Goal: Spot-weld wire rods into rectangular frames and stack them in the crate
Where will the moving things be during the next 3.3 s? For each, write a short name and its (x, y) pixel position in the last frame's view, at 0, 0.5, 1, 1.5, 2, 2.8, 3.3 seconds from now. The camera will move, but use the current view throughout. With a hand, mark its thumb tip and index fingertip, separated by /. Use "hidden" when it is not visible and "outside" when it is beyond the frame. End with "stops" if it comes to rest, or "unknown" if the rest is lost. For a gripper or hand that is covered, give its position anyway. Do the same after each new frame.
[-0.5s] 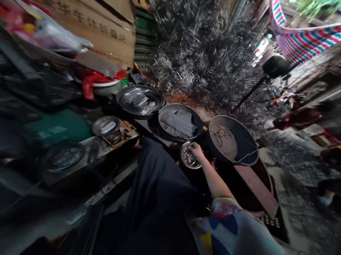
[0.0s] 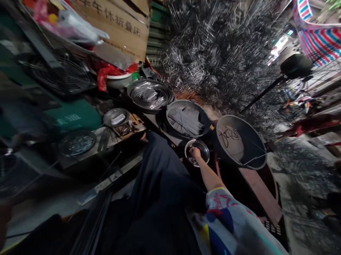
rectangular wire frame: hidden hidden (21, 185) (2, 187) outside outside outside
small metal piece: hidden (183, 139) (51, 166) (19, 167) (6, 164) outside (5, 155)
right hand: (189, 149)/(190, 149) (181, 139)/(183, 142) (48, 163)/(63, 165) (15, 169)/(33, 170) (3, 166)/(29, 164) outside/(16, 161) (0, 156)/(25, 160)

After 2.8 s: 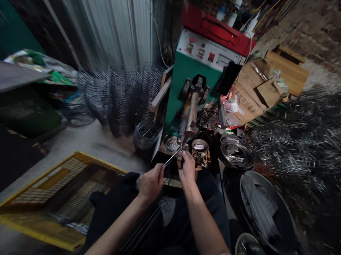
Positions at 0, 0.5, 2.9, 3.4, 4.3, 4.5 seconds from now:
yellow plastic crate: (63, 202) (63, 202) hidden (49, 204) (50, 223) (50, 223)

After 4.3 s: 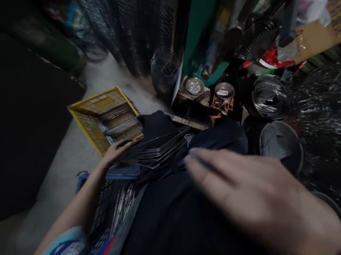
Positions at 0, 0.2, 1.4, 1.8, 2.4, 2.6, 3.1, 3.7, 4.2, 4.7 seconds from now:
rectangular wire frame: hidden hidden hidden (214, 108) (205, 152) (201, 151) (195, 134) (198, 132) (204, 130) (207, 128)
straight wire rod: hidden hidden hidden hidden hidden hidden (279, 144) (232, 132) (204, 129) (208, 126)
left hand: (133, 144)/(132, 143) (146, 151)/(145, 148) unknown
right hand: (208, 181)/(183, 169) (226, 143)/(217, 134) (272, 161)/(274, 164) (265, 148)/(267, 150) unknown

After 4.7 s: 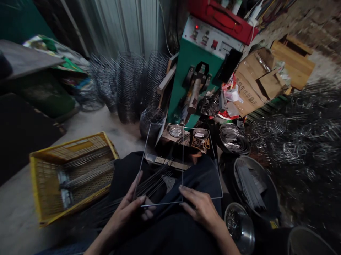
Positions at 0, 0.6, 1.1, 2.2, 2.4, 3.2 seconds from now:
rectangular wire frame: (182, 163) (182, 161) (182, 158) (183, 110) (183, 109) (182, 142)
straight wire rod: (183, 161) (185, 160) (184, 157) (183, 109) (184, 108) (183, 144)
left hand: (148, 194)/(140, 176) (150, 192)/(145, 174) (151, 190)/(142, 172) (162, 122)/(157, 111) (162, 121)/(157, 110) (153, 159)/(148, 143)
right hand: (183, 205)/(177, 189) (184, 203)/(179, 187) (184, 199)/(179, 185) (189, 126)/(191, 119) (189, 126)/(191, 118) (212, 163)/(208, 160)

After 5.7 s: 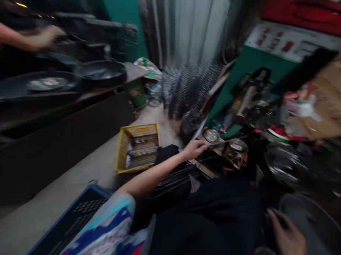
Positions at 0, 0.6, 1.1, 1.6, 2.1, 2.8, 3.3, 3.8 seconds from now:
rectangular wire frame: (221, 144) (223, 148) (222, 142) (222, 137) (224, 134) (221, 136) (222, 135) (224, 135)
small metal piece: hidden (234, 162) (226, 142) (225, 139) (226, 135) (226, 134) hidden hidden
left hand: (207, 147)/(206, 152) (212, 149)/(209, 153) (207, 146)/(205, 150) (207, 142)/(205, 145) (208, 140)/(206, 143) (208, 137)/(206, 141) (211, 133)/(208, 138) (213, 132)/(208, 136)
right hand: (267, 202)/(268, 204) (237, 163)/(235, 168) (227, 142)/(225, 146) (226, 138)/(224, 142) (226, 135)/(225, 140) (227, 133)/(226, 140) (230, 134)/(228, 139) (231, 133)/(229, 139)

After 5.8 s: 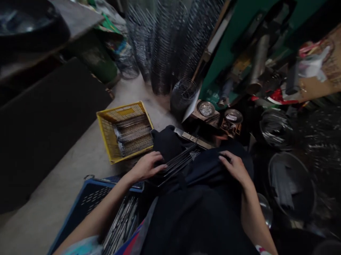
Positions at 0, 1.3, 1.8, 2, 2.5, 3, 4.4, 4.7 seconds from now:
rectangular wire frame: hidden (284, 141) (202, 152) (184, 155) (197, 148) (205, 154) (203, 152) (214, 156)
straight wire rod: hidden hidden hidden hidden (270, 169) (232, 156) (224, 154) (221, 153)
left hand: (165, 164)/(163, 164) (257, 155)/(257, 153) unknown

